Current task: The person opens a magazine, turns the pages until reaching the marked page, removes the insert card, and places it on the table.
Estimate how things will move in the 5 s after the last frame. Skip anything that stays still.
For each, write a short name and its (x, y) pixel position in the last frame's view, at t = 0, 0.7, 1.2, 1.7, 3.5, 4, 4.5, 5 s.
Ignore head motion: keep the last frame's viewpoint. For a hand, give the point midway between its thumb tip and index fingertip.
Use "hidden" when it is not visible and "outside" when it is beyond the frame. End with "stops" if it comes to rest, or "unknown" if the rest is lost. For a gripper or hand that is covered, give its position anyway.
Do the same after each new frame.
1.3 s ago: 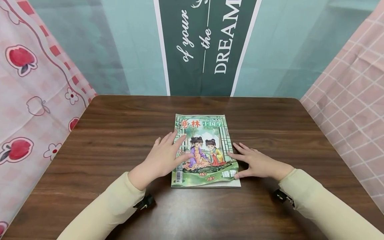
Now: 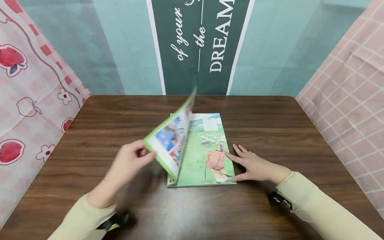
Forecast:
illustrated magazine with green cover: (191, 148) (173, 147) (174, 147) (174, 147) (179, 146) (175, 147) stops
left hand: (154, 157) (111, 177) (112, 180) (161, 151) unknown
right hand: (233, 168) (233, 169) (232, 167) (234, 158) (232, 163) (232, 168) (231, 169) (230, 166)

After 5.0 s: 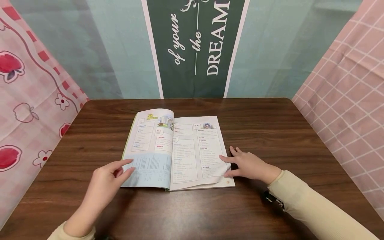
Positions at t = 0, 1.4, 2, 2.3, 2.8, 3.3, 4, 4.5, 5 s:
left hand: (135, 167) (213, 149) (151, 151) (128, 164) (123, 181) (120, 183) (145, 164) (175, 160) (200, 161)
right hand: (227, 168) (228, 154) (228, 165) (227, 166) (228, 170) (227, 171) (227, 171) (226, 168) (228, 162)

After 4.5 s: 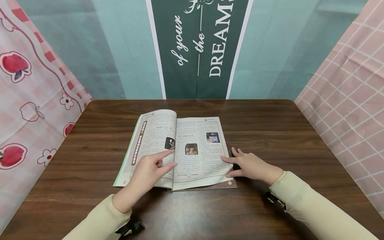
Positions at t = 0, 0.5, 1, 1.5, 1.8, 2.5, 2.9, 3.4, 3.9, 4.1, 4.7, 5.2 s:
left hand: (178, 159) (202, 162) (233, 161) (234, 165) (230, 163) (172, 154) (125, 164) (116, 175) (121, 178) (122, 170) (177, 156) (228, 155)
right hand: (228, 168) (230, 162) (231, 162) (231, 161) (233, 156) (232, 164) (231, 169) (230, 171) (229, 167) (232, 162) (229, 161) (229, 160)

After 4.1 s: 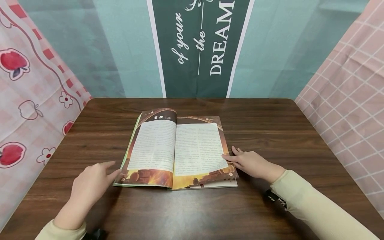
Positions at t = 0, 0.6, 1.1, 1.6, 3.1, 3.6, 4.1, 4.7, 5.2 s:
left hand: (121, 169) (177, 156) (229, 155) (229, 153) (122, 157) (120, 167) (123, 169) (138, 164) (160, 162)

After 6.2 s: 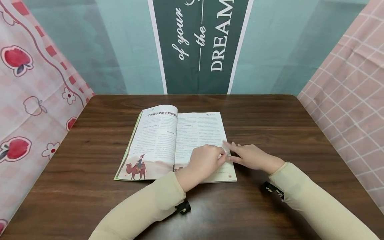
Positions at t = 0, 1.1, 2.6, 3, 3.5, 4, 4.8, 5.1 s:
left hand: (230, 155) (136, 157) (124, 162) (148, 159) (194, 160) (229, 153) (165, 146) (141, 151)
right hand: (231, 152) (231, 165) (230, 159) (232, 156) (231, 154) (230, 155) (232, 161) (231, 164)

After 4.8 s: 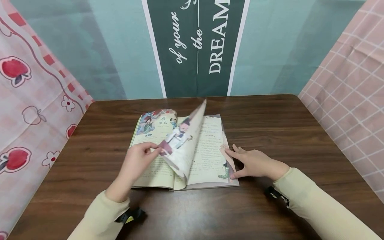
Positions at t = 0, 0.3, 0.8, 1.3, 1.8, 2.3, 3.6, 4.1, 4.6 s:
left hand: (164, 151) (140, 157) (119, 164) (119, 177) (125, 167) (182, 161) (207, 146) (166, 139) (130, 139)
right hand: (232, 165) (232, 168) (231, 168) (231, 163) (233, 158) (233, 157) (232, 153) (231, 168) (230, 167)

